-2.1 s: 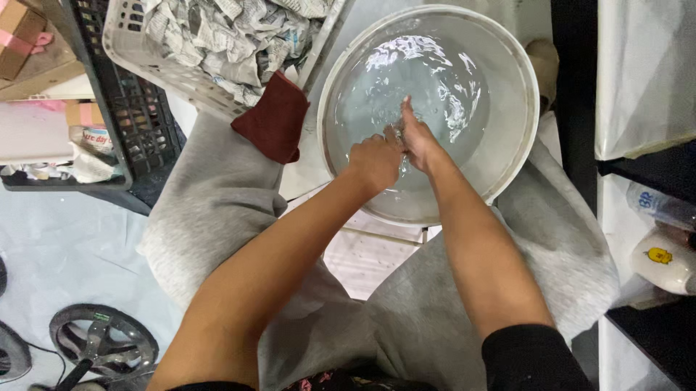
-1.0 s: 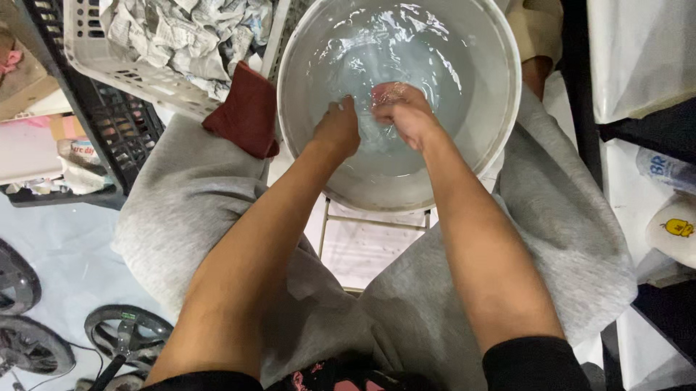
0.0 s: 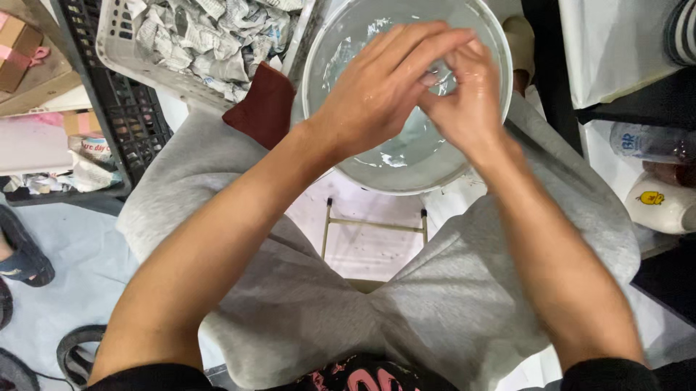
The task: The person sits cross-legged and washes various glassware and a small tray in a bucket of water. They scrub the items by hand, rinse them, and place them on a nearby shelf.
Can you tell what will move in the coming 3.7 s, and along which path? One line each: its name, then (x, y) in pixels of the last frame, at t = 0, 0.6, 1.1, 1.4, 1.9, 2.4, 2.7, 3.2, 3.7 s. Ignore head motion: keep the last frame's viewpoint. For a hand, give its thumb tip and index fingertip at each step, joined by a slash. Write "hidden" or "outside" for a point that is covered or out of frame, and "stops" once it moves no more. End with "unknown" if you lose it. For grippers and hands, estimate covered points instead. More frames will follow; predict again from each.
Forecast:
small clear stemmed glass: (438, 78) (454, 91) (436, 72) (440, 58) (454, 44) (438, 58) (446, 50) (452, 50) (446, 56)
left hand: (423, 85)/(456, 37) (464, 108)/(454, 73) (445, 100)/(449, 55) (443, 80)/(435, 32) (399, 26)/(402, 44) (381, 8)/(402, 55) (383, 4)/(403, 54) (400, 32)/(410, 47) (414, 100)/(422, 55)
right hand: (416, 87)/(423, 51) (436, 110)/(441, 72) (433, 100)/(427, 68) (428, 72)/(420, 46) (435, 49)/(434, 40) (422, 63)/(427, 45) (426, 56)/(430, 44) (433, 54)/(434, 47) (431, 57)/(431, 52)

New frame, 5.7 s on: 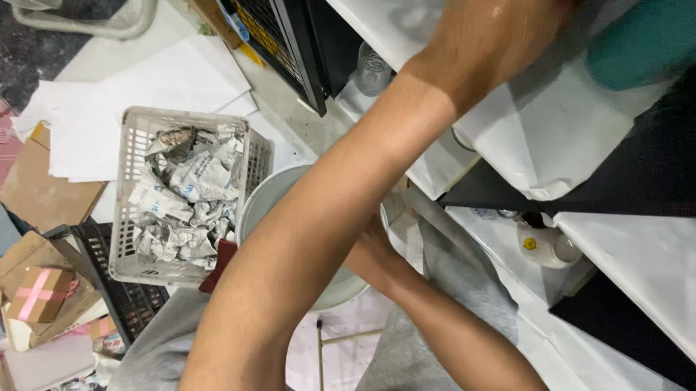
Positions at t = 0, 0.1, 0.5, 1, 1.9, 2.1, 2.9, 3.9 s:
right hand: (313, 231)/(322, 191) (318, 220)/(324, 183) (304, 231)/(305, 196) (305, 227)/(301, 198) (353, 233)/(341, 217) (356, 235)/(343, 222) (323, 208)/(328, 218) (321, 203)/(321, 218)

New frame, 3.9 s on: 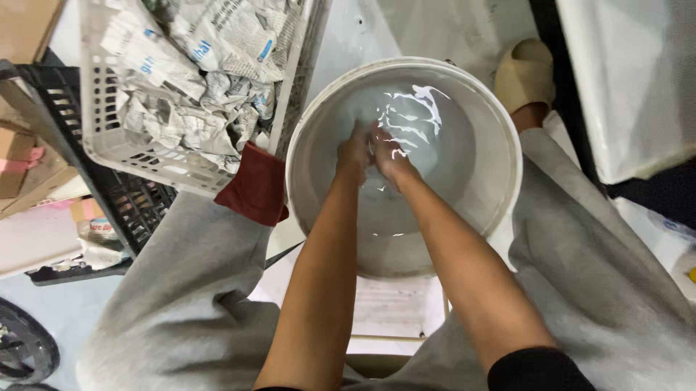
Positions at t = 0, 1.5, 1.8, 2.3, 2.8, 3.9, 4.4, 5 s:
small clear stemmed glass: (371, 141) (414, 215) (410, 210) (404, 206) (407, 217) (397, 220) (391, 222) (387, 209)
left hand: (359, 119)/(375, 135) (410, 217)/(417, 209) (414, 212)/(395, 216) (396, 192)/(401, 210) (370, 180)/(379, 204) (412, 243)/(402, 230) (404, 237)/(408, 212) (408, 225)/(409, 202)
right hand: (376, 127)/(367, 145) (415, 232)/(425, 221) (405, 237)/(409, 206) (396, 222)/(411, 204) (397, 248)/(406, 202) (410, 221)/(383, 204) (397, 235)/(373, 218) (390, 262)/(356, 194)

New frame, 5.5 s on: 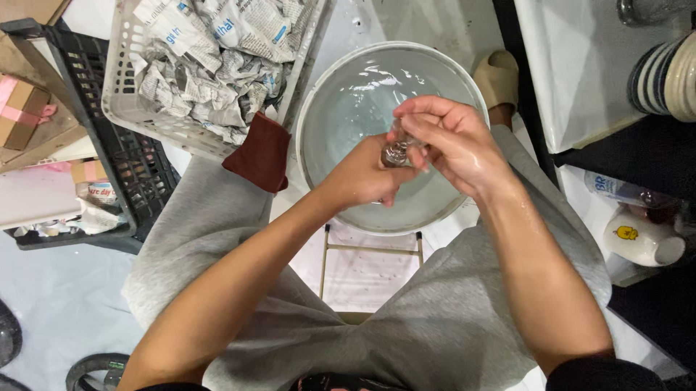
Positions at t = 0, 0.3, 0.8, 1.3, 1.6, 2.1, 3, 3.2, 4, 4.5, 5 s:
small clear stemmed glass: (400, 146) (405, 132) (414, 157) (425, 127) (417, 130) (417, 132) (422, 145) (400, 127) (398, 151) (394, 132) (396, 125)
left hand: (414, 173)/(416, 166) (419, 164)/(413, 134) (425, 179)/(435, 127) (429, 159)/(418, 128) (419, 144)/(424, 129) (413, 130)/(373, 135) (416, 134)/(390, 130) (404, 107)/(373, 112) (379, 134)/(370, 118) (370, 151)/(372, 134) (389, 138)/(395, 107)
right hand: (406, 133)/(394, 113) (405, 124)/(408, 106) (430, 86)/(428, 119) (437, 85)/(424, 119) (426, 94)/(409, 123) (403, 153)/(396, 118) (422, 122)/(402, 144) (408, 138)/(391, 122) (398, 165)/(404, 152) (387, 147)/(389, 122) (384, 140)/(380, 102)

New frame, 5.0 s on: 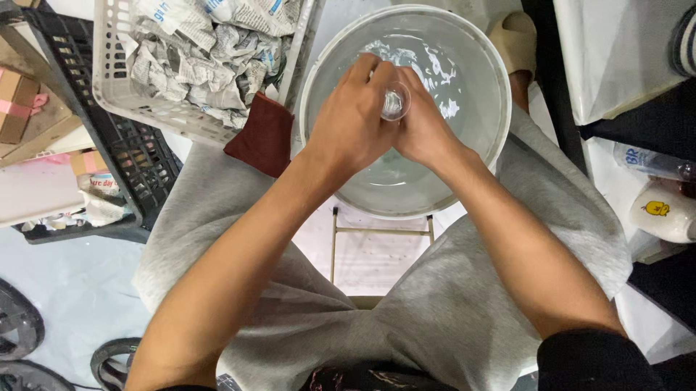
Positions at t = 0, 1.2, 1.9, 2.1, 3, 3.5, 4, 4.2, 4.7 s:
small clear stemmed glass: (393, 103) (413, 106) (380, 101) (388, 102) (408, 101) (413, 101) (366, 126) (391, 123) hidden
left hand: (385, 118)/(390, 83) (414, 77)/(415, 113) (402, 105)/(393, 92) (404, 105)/(399, 91) (402, 72)/(397, 58) (391, 69)/(391, 133) (368, 96)/(376, 98) (399, 80)/(397, 39) unknown
right hand: (382, 120)/(375, 79) (431, 48)/(395, 73) (406, 103)/(393, 103) (397, 131)/(386, 94) (393, 104)/(396, 90) (394, 110)/(393, 83) (380, 170)/(405, 86) (391, 160)/(386, 150) (400, 162)/(428, 93)

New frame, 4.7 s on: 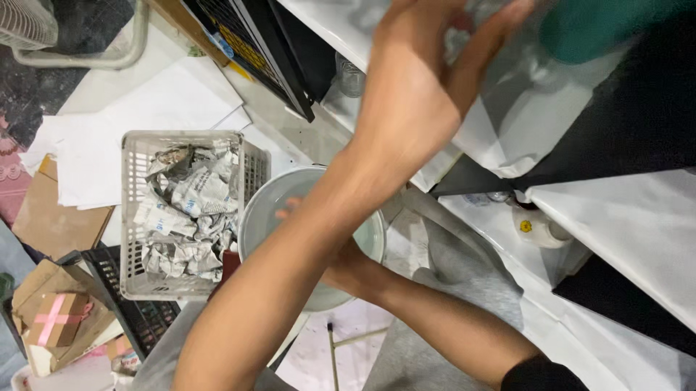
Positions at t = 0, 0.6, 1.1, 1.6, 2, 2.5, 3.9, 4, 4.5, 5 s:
small clear stemmed glass: (468, 27) outside hidden hidden hidden hidden hidden hidden hidden hidden
small clear stemmed glass: hidden hidden hidden hidden hidden hidden (329, 229) (327, 225) (303, 224) (298, 225)
left hand: (511, 13)/outside outside (368, 40)/(378, 31) (323, 212)/(323, 207) (356, 207)/(353, 205) (358, 216)/(354, 216) (333, 243)/(329, 230) (337, 240)/(333, 227) (308, 232)/(309, 218) (300, 244)/(292, 215)
right hand: (288, 248)/(290, 207) (402, 225)/(476, 134) (346, 207)/(351, 148) (326, 213)/(317, 195) (324, 206)/(314, 194) (344, 210)/(331, 192) (327, 241)/(331, 223) (317, 236)/(316, 217) (289, 239)/(296, 229) (296, 235)/(299, 227)

